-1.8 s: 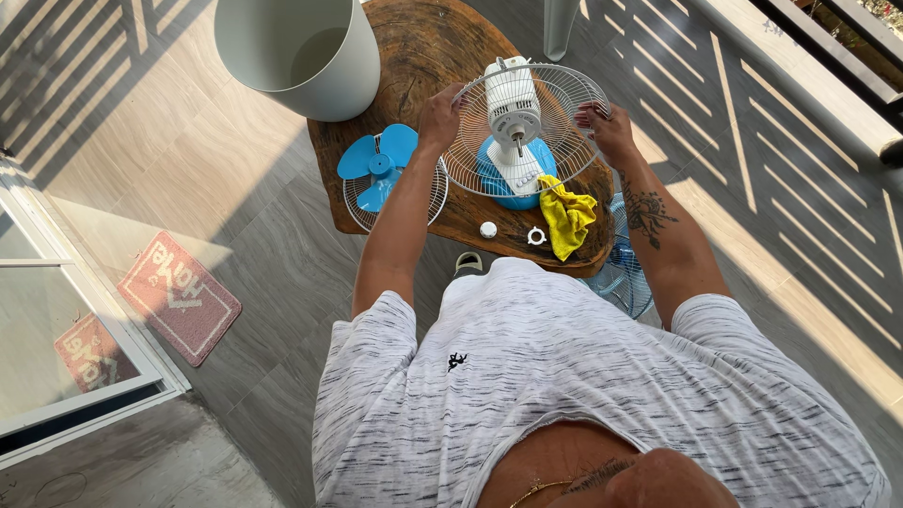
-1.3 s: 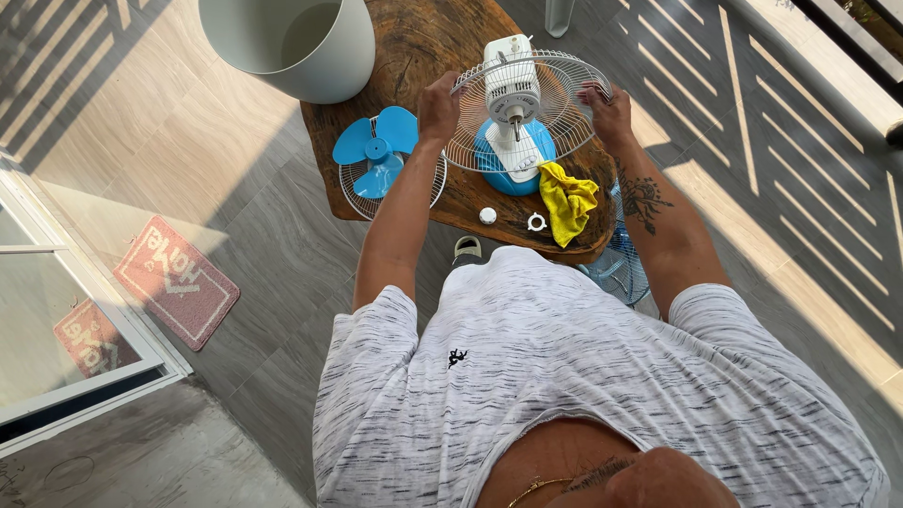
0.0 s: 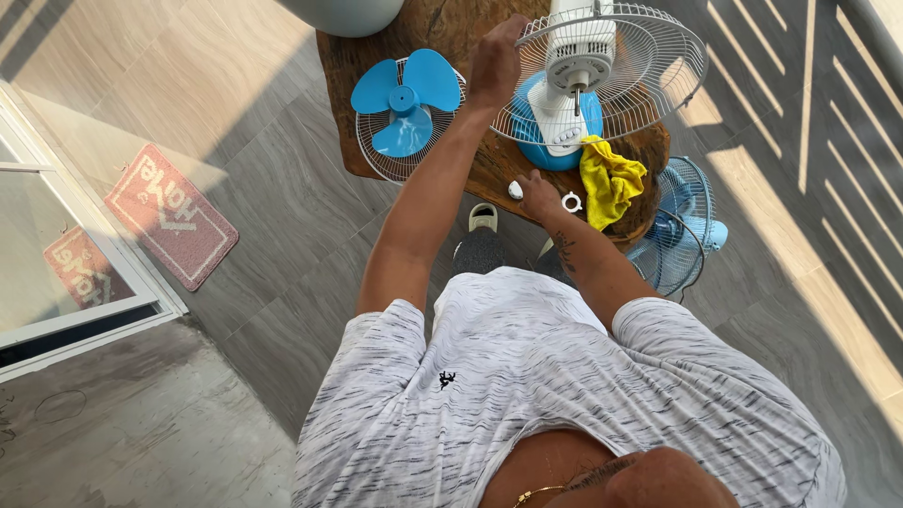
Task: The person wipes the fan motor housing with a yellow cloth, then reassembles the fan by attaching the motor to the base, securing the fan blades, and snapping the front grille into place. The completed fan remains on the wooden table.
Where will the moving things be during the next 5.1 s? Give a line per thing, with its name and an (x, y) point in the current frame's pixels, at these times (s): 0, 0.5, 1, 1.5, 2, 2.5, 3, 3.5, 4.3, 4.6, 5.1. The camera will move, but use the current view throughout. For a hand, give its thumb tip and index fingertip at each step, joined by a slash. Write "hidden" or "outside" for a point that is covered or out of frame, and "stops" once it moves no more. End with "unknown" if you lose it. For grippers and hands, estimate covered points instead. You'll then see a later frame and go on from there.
white wire rear fan grille: (593, 76) (590, 59) (594, 88) (597, 88) (604, 74) (604, 75) (600, 94) (598, 97) (593, 105) stops
round white blade cap: (516, 189) (513, 180) (574, 154) (547, 197) stops
white notched ring nut: (571, 202) (571, 202) (571, 202) (571, 202) (571, 202) (579, 198) (580, 142) (582, 117) (574, 102) (572, 101) (580, 101)
left hand: (514, 33)/(526, 22) (514, 17)/(521, 5) (520, 46)/(529, 36) (525, 46)/(535, 34) (525, 37)/(531, 21) (527, 38)/(534, 22) (527, 55)/(538, 43) (527, 63)/(535, 52) (522, 67)/(529, 57) stops
right hand: (523, 203)/(518, 177) (511, 186)/(501, 175) (561, 161)/(586, 150) (543, 202)/(554, 186) (534, 194)/(549, 179) (567, 198)/(571, 188) (571, 144)/(597, 139) (568, 123)/(595, 120) (564, 109)/(591, 103) (562, 115)/(587, 107) (573, 102)/(599, 106)

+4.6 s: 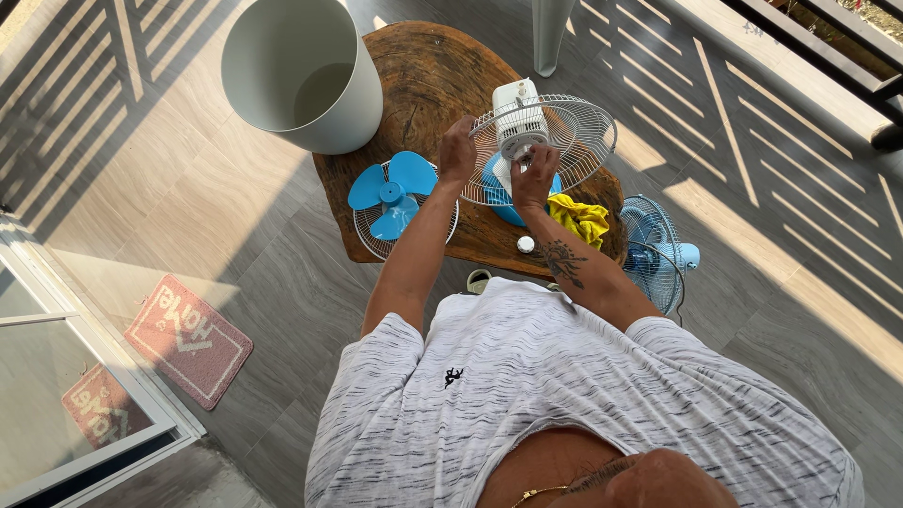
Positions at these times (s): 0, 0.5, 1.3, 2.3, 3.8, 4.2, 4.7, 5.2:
right hand: (514, 162)/(532, 151) (520, 149)/(544, 150) (524, 149)/(535, 158) (510, 158)/(538, 148) (521, 144)/(544, 148) (532, 144)/(546, 153) (514, 148)/(545, 146) (509, 159)/(538, 148)

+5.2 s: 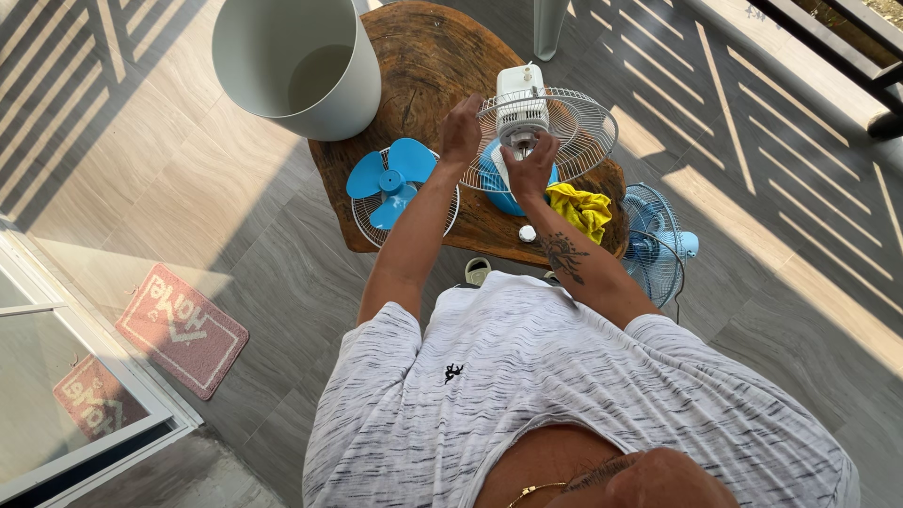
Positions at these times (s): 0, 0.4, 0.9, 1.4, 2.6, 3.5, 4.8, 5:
right hand: (507, 150)/(537, 139) (511, 146)/(535, 135) (509, 147)/(536, 137) (510, 144)/(535, 137) (544, 131)/(527, 143) (535, 136)/(530, 148) (521, 138)/(545, 139) (531, 130)/(534, 136)

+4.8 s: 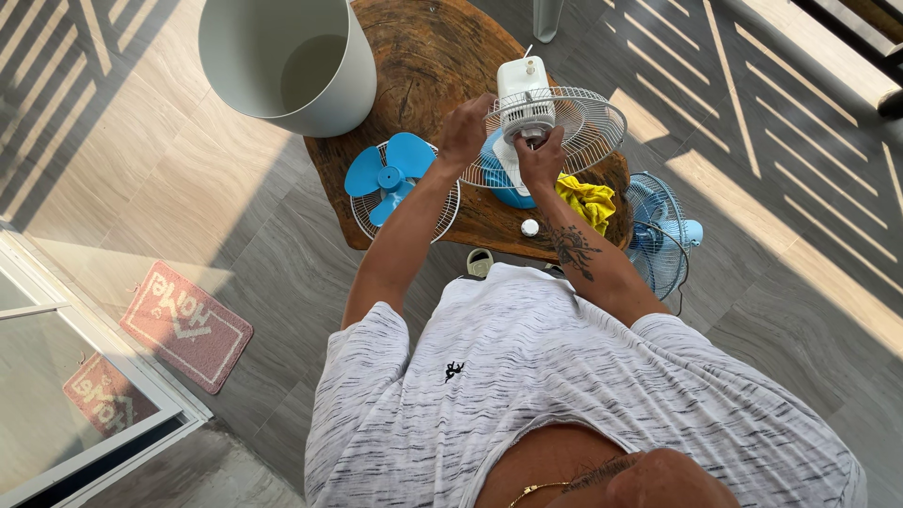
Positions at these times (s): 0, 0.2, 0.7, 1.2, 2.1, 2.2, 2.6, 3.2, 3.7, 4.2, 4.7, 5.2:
right hand: (517, 133)/(542, 134) (527, 124)/(531, 131) (507, 136)/(539, 130) (529, 123)/(546, 139) (534, 123)/(535, 141) (514, 129)/(543, 138) (541, 131)/(524, 145) (531, 131)/(527, 146) (536, 133)/(526, 152) (535, 131)/(525, 143) (530, 129)/(531, 140) (514, 135)/(540, 141)

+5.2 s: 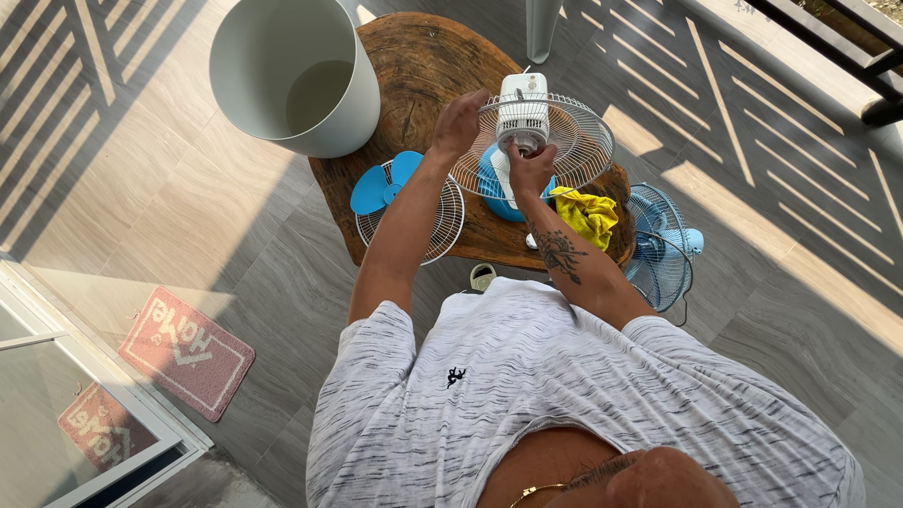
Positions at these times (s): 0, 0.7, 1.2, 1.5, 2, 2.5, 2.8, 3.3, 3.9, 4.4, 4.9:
left hand: (476, 103)/(485, 98) (479, 100)/(488, 97) (479, 103)/(489, 98) (483, 105)/(491, 99) (487, 123)/(494, 108) (478, 115)/(487, 102) (476, 112)/(484, 103) (475, 110)/(482, 104) (473, 110)/(483, 99) (482, 119)/(483, 99) (438, 213)/(423, 207)
right hand: (510, 144)/(536, 150) (515, 137)/(528, 154) (540, 140)/(510, 147) (514, 142)/(528, 156) (523, 147)/(537, 143) (516, 141)/(537, 142) (532, 130)/(525, 139) (516, 137)/(534, 144) (528, 134)/(524, 142) (527, 135)/(518, 142) (517, 219)/(518, 222)

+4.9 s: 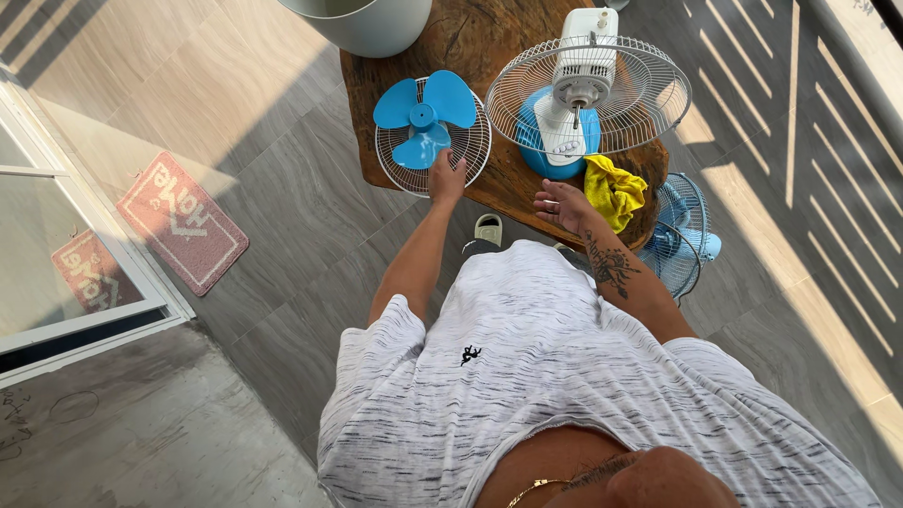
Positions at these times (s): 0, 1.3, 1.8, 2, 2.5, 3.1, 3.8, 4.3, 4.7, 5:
blue three-blade fan propeller: (422, 116) (399, 97) (442, 72) (537, 71) (630, 111) (616, 133) (594, 152) (585, 143) (583, 116) (582, 111)
left hand: (463, 155)/(449, 145) (419, 156)/(395, 141) (411, 100)/(404, 108) (489, 85)/(486, 74) (560, 117)/(565, 102) (549, 131)/(555, 126) (518, 165)/(521, 156) (544, 161)/(549, 151) (555, 114)/(557, 108) (551, 112)/(554, 105)
right hand: (545, 178)/(543, 183) (443, 136)/(441, 127) (505, 124)/(502, 112) (575, 120)/(575, 109) (625, 134)/(636, 109) (614, 154)/(626, 131) (586, 167)/(587, 144) (568, 157)/(570, 148) (559, 140)/(559, 132) (560, 137)/(557, 132)

